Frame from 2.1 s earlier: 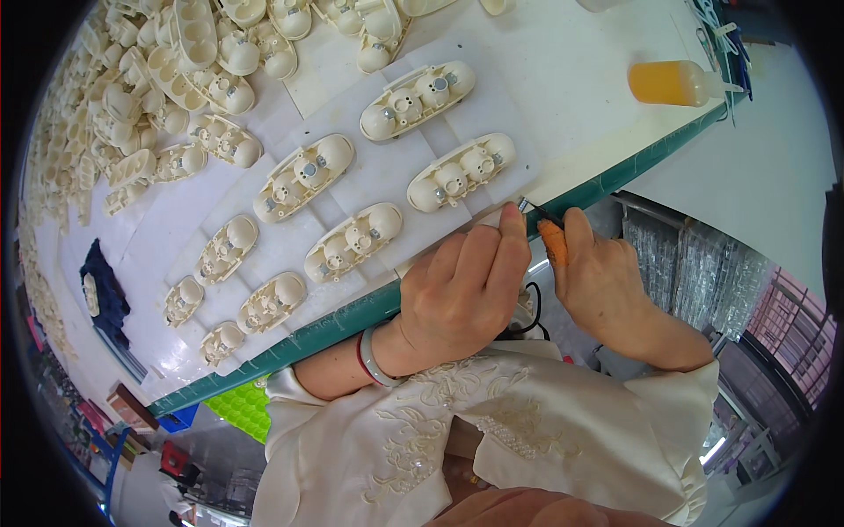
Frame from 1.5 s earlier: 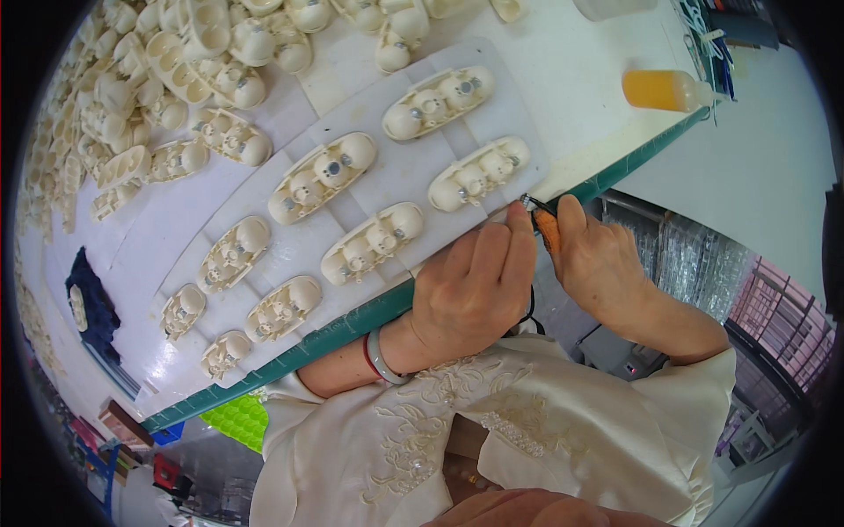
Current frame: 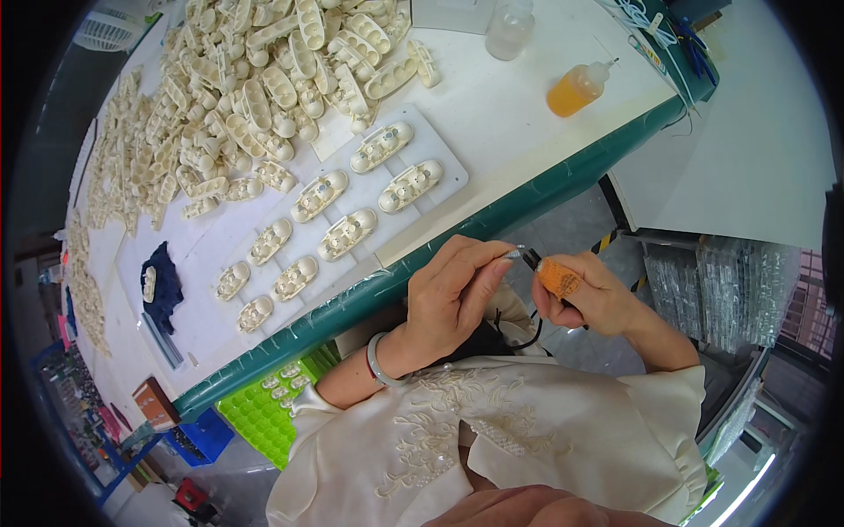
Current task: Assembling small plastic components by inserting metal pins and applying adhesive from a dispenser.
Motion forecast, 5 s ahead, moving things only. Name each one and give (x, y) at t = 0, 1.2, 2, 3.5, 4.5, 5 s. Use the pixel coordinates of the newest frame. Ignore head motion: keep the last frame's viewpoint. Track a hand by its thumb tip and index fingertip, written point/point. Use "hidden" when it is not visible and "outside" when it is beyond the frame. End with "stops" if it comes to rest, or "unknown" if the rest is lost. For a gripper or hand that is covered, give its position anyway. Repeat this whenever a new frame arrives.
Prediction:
silver rod of stacked metal pieces: (510, 254) (330, 339) (337, 115) (305, 164) (310, 161) (315, 170)
thin black blade tool: (533, 261) (589, 40) (589, 40) hidden hidden hidden
left hand: (504, 265)/(508, 247) (341, 364)/(356, 310) (356, 134)/(355, 141) (296, 153)/(292, 148) (323, 183)/(315, 167) (319, 178)/(311, 164)
right hand: (548, 283)/(546, 305) (666, 94)/(667, 72) (413, 128)/(389, 130) (382, 139)/(393, 129) (347, 169)/(352, 164) (345, 165)/(349, 168)

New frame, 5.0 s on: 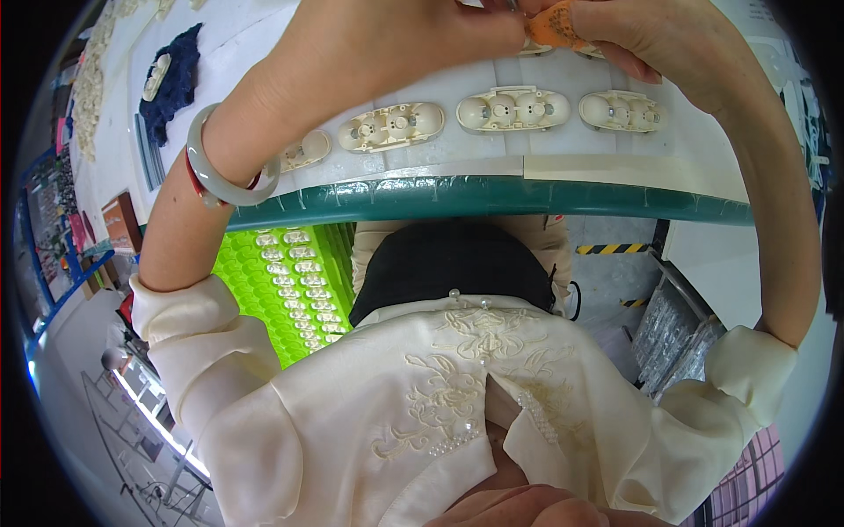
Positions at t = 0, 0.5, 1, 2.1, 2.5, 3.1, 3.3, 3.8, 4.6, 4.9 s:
silver rod of stacked metal pieces: (514, 7) (470, 27) (469, 18) outside outside (471, 1) outside (388, 12) (377, 11) (376, 10)
left hand: (512, 19)/outside (465, 6)/outside (458, 2)/outside outside (479, 18)/outside (486, 30)/(476, 0) (495, 26)/outside (391, 12)/outside (398, 41)/(384, 16) (395, 43)/(375, 19)
right hand: (547, 29)/(548, 35) (541, 21)/(557, 25) (544, 20)/(550, 23) (535, 26)/(546, 26) (528, 20)/(543, 26) (513, 11)/(516, 13) (518, 14)/(522, 15) (511, 16)/(519, 12) (410, 26)/(411, 41) (437, 23)/(444, 36)

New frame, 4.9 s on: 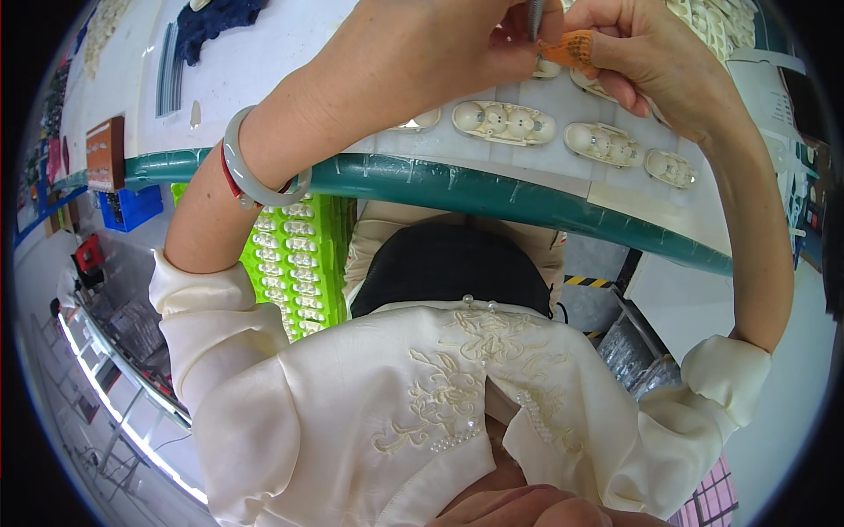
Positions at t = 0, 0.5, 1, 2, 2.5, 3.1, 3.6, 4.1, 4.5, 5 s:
silver rod of stacked metal pieces: (535, 17) (523, 9) (510, 1) (499, 13) (490, 16) (492, 21) (425, 8) (331, 4) outside outside
left hand: (535, 51)/(533, 24) outside (500, 24)/(500, 7) (504, 37)/(500, 17) (508, 45)/(502, 19) (513, 49)/(507, 19) outside (355, 32)/outside (409, 20)/outside (413, 32)/(405, 12)
right hand: (574, 52)/(572, 64) (542, 51)/(557, 55) (544, 45)/(560, 55) (550, 47)/(553, 54) (527, 38)/(521, 47) (524, 37)/(525, 47) (507, 35)/(517, 45) (512, 38)/(536, 40) (517, 44)/(533, 46) (524, 47)/(533, 46)

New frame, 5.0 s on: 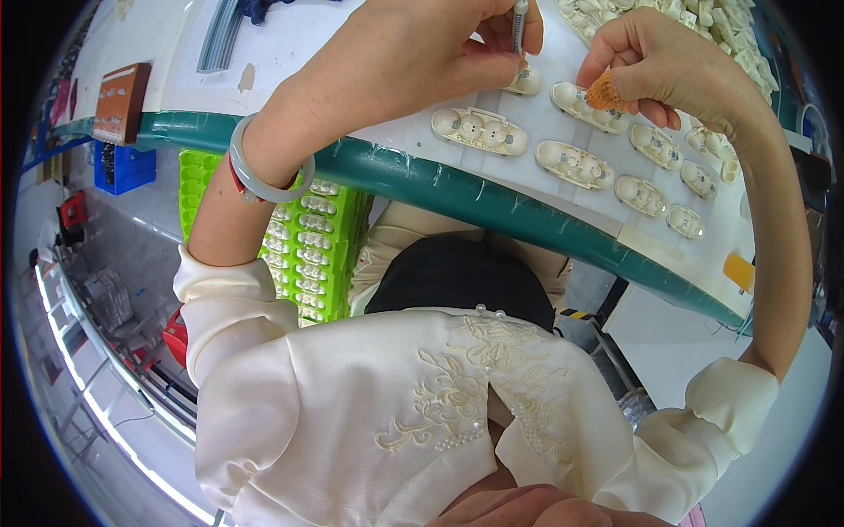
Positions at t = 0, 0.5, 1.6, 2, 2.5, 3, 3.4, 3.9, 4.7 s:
silver rod of stacked metal pieces: (518, 26) (516, 32) (478, 27) (476, 40) (472, 68) (467, 93) (378, 60) (406, 35) (441, 31)
left hand: (518, 64)/(517, 44) (521, 70)/(518, 42) (483, 49)/(488, 22) (517, 65)/(520, 28) outside (457, 113)/(436, 28) (405, 71)/(388, 22) (430, 50)/(416, 5) (462, 57)/(453, 21)
right hand: (596, 101)/(598, 98) (540, 66)/(538, 77) (525, 59)/(529, 68) (503, 47)/(511, 57) (500, 38)/(504, 51) (611, 54)/(622, 55) (630, 125)/(634, 110) (521, 72)/(493, 46) (517, 51)/(501, 45)

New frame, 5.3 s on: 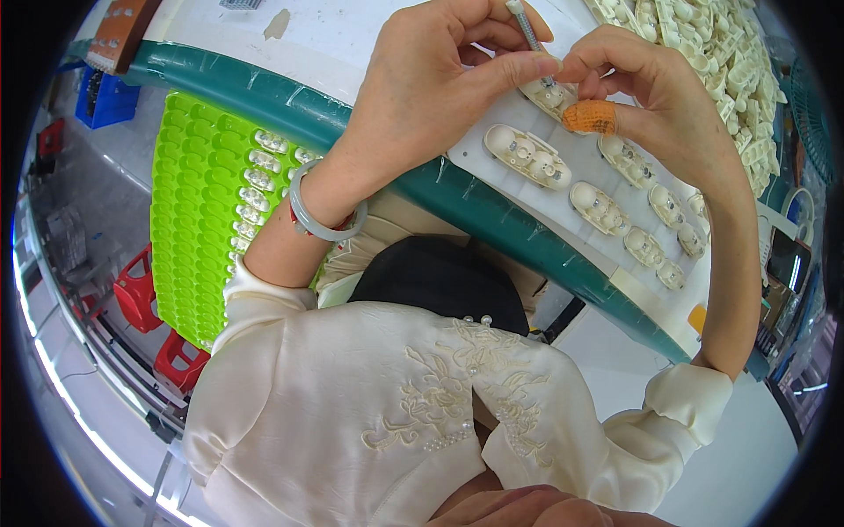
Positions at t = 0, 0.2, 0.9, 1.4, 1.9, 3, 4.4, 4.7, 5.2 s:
silver rod of stacked metal pieces: (529, 34) (540, 40) (560, 55) (561, 68) (432, 26) (388, 76) (681, 246) stops
left hand: (545, 62)/(537, 37) (568, 85)/(571, 49) (569, 69)/(567, 44) (560, 83)/(576, 54) (460, 38)/outside (410, 93)/(416, 60) (670, 259)/(674, 248) (666, 261)/(672, 251) (669, 268)/(680, 263)
right hand: (582, 110)/(565, 82) (578, 107)/(568, 80) (616, 154)/(619, 133) (574, 82)/(579, 96) (586, 87)/(580, 98) (578, 91)/(586, 97) (653, 275)/(668, 256) (652, 274)/(668, 251) (677, 268)/(662, 245)

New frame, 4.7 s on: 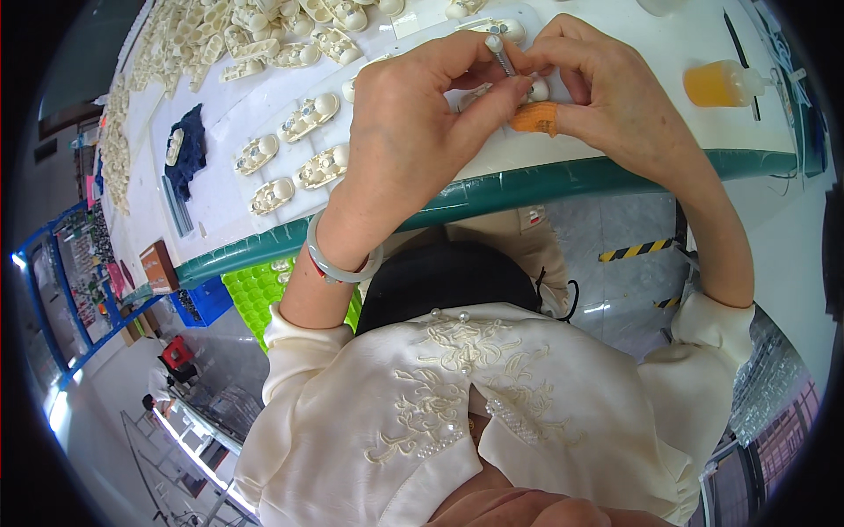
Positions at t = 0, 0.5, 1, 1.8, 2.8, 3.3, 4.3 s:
silver rod of stacked metal pieces: (504, 59) (492, 68) (384, 21) (468, 66) (391, 93) (406, 95) (352, 107)
left hand: (504, 91)/(501, 73) (511, 94)/(511, 73) (427, 51)/(427, 20) (483, 83)/(471, 54) (400, 114)/(399, 83) (420, 118)/(415, 94) (381, 112)/(370, 48)
right hand: (536, 114)/(528, 72) (539, 76)/(517, 76) (523, 84)/(519, 86) (524, 78)/(524, 81) (505, 88)/(514, 87) (515, 94)/(520, 83) (432, 109)/(445, 112)

